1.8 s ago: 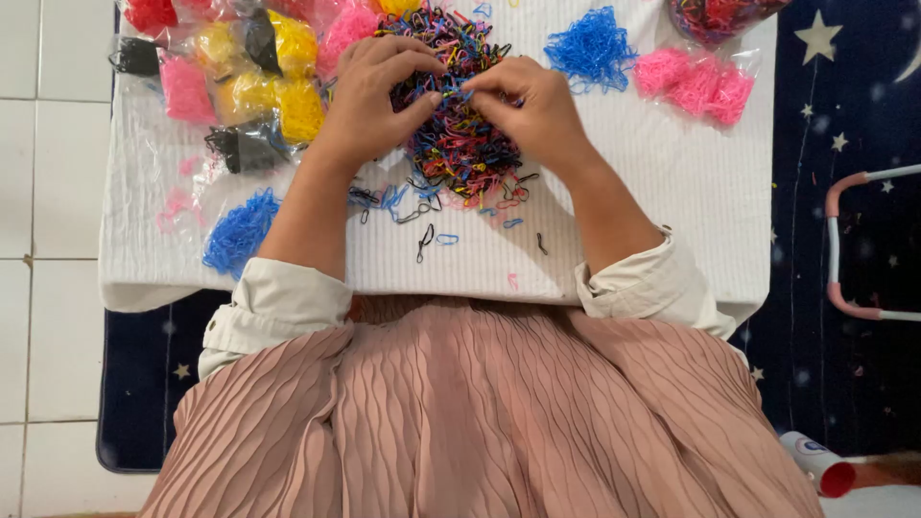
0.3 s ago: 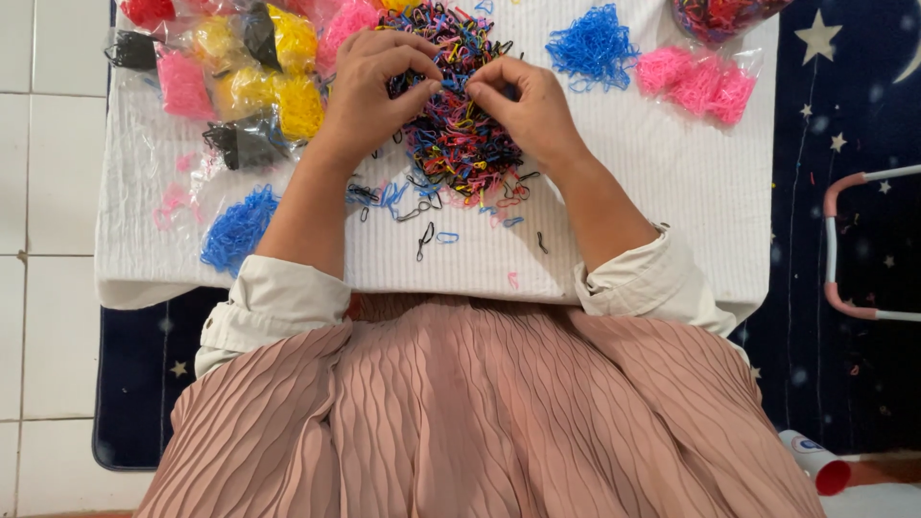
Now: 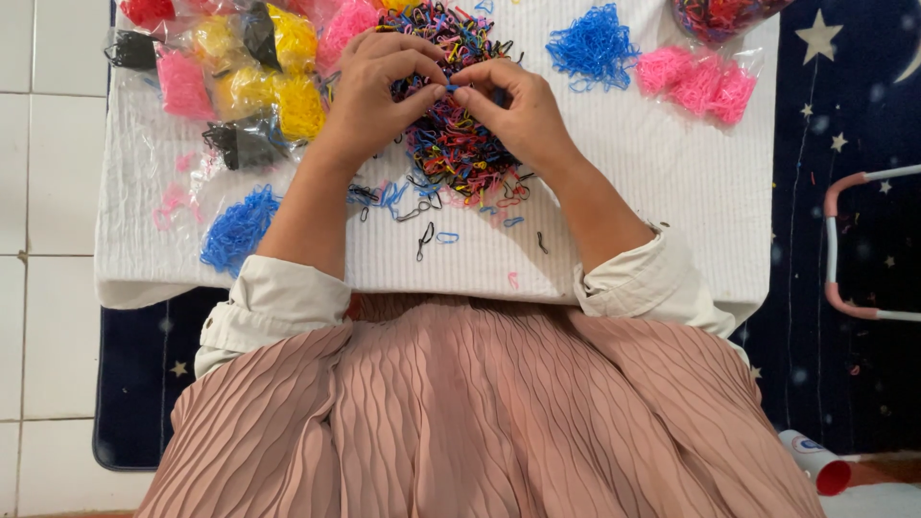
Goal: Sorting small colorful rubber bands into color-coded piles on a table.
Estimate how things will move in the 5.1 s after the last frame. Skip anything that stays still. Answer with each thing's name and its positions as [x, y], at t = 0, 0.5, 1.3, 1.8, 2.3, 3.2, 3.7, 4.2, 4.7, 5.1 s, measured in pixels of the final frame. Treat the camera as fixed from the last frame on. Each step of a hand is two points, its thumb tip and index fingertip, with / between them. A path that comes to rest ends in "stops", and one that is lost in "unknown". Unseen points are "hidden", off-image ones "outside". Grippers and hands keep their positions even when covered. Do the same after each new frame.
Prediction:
small blue rubber band: hidden hidden hidden hidden hidden [450, 92] [453, 97] [452, 97] [474, 69] hidden
left hand: [445, 86]/[441, 85] [463, 109]/[458, 76] [428, 74]/[432, 73] [446, 116]/[439, 102] [437, 113]/[429, 109] [457, 104]/[458, 62] [458, 106]/[459, 63] [456, 108]/[458, 60] [447, 91]/[449, 81] [421, 80]/[443, 72]
right hand: [456, 93]/[453, 83] [460, 92]/[461, 88] [583, 33]/[582, 22] [483, 120]/[484, 110] [485, 86]/[488, 82] [461, 98]/[456, 82] [464, 95]/[460, 87] [462, 93]/[460, 87] [485, 69]/[486, 66] [599, 38]/[594, 37]

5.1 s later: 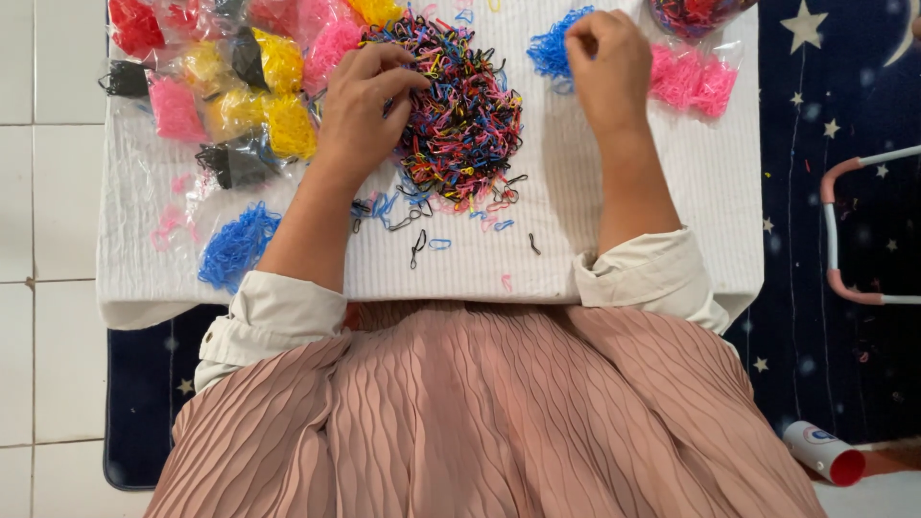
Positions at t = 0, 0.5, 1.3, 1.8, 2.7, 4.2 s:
left hand: [404, 92]/[425, 84] [408, 85]/[422, 78] [448, 115]/[442, 114] [429, 98]/[429, 68] [437, 102]/[432, 98] [435, 100]/[431, 99]
right hand: [578, 41]/[572, 40] [490, 171]/[473, 151] [452, 108]/[451, 103] [457, 93]/[460, 89] [466, 91]/[459, 87] [442, 106]/[439, 97]

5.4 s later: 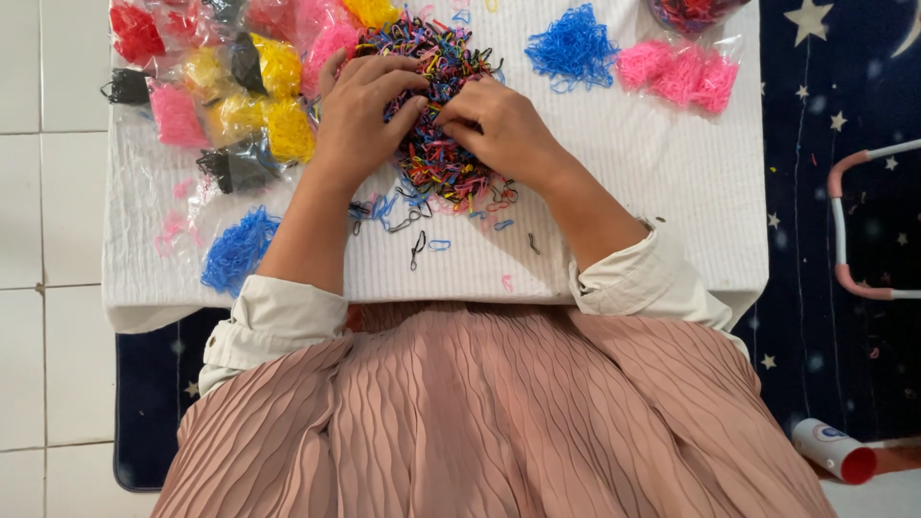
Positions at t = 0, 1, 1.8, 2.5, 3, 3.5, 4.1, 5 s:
left hand: [423, 98]/[424, 86] [436, 114]/[439, 99] [426, 106]/[435, 99] [401, 76]/[413, 65] [405, 77]/[415, 64] [422, 94]/[424, 87] [433, 105]/[431, 104] [444, 115]/[442, 82]
right hand: [444, 126]/[439, 124] [489, 63]/[486, 58] [471, 158]/[455, 118] [455, 108]/[461, 77] [467, 85]/[458, 81] [466, 94]/[461, 88] [441, 103]/[442, 100] [456, 90]/[442, 80]

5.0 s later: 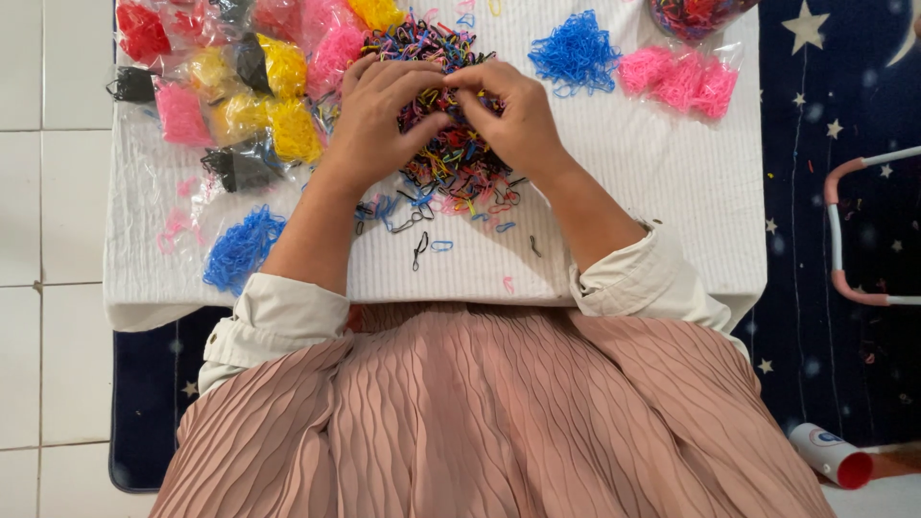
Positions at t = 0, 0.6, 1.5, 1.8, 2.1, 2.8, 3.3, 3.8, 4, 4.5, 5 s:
left hand: [448, 117]/[446, 84] [430, 114]/[434, 99] [436, 124]/[449, 107] [457, 154]/[455, 135] [447, 137]/[448, 134] [452, 135]/[449, 134] [452, 135]/[449, 133] [454, 125]/[463, 98] [454, 125]/[454, 127] [448, 101]/[442, 101] [447, 100]/[444, 106]
right hand: [460, 92]/[447, 82] [473, 91]/[467, 84] [461, 118]/[462, 116] [494, 78]/[492, 76] [584, 45]/[577, 42] [501, 96]/[499, 93] [486, 104]/[485, 104] [480, 96]/[478, 97] [474, 104]/[472, 104] [471, 101]/[456, 102] [456, 113]/[448, 103]

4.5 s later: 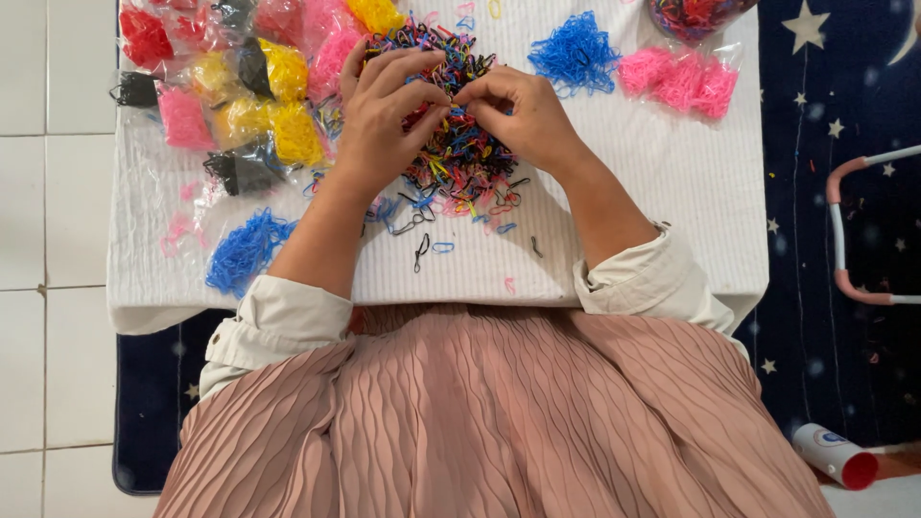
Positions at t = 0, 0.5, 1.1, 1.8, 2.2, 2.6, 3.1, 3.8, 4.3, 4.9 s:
left hand: [448, 103]/[442, 104] [447, 103]/[444, 109] [441, 110]/[437, 104] [441, 113]/[439, 105] [442, 113]/[440, 106] [433, 96]/[432, 92] [408, 73]/[411, 68] [415, 80]/[419, 74] [432, 92]/[434, 83] [464, 126]/[463, 113]
right hand: [471, 104]/[456, 104] [456, 115]/[448, 105] [543, 57]/[537, 53] [572, 71]/[567, 64] [567, 72]/[564, 73] [508, 91]/[514, 97] [449, 149]/[444, 107] [476, 109]/[469, 104] [444, 121]/[451, 117] [468, 87]/[471, 91]

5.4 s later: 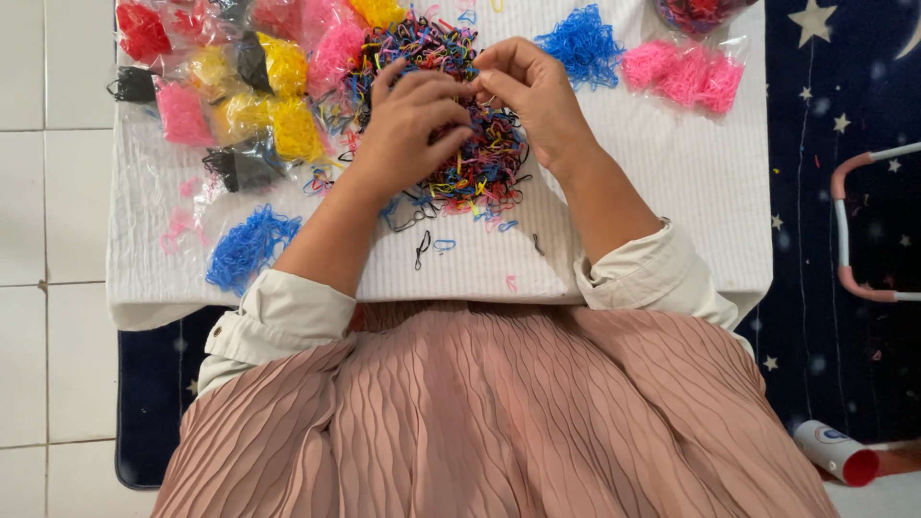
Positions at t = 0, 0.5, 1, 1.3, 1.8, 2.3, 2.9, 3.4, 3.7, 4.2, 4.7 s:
left hand: [471, 132]/[466, 124] [449, 101]/[444, 98] [446, 96]/[444, 93] [446, 99]/[441, 95] [443, 98]/[432, 100] [423, 90]/[434, 61] [444, 100]/[437, 102] [448, 104]/[446, 88] [449, 112]/[450, 97] [445, 108]/[452, 103] [446, 108]/[455, 92]
right hand: [482, 76]/[480, 67] [459, 104]/[458, 93] [458, 99]/[458, 99] [460, 90]/[463, 96] [470, 83]/[472, 89] [585, 41]/[580, 36] [478, 90]/[474, 84] [455, 103]/[454, 98] [465, 90]/[461, 89] [491, 96]/[493, 92] [503, 128]/[512, 126]

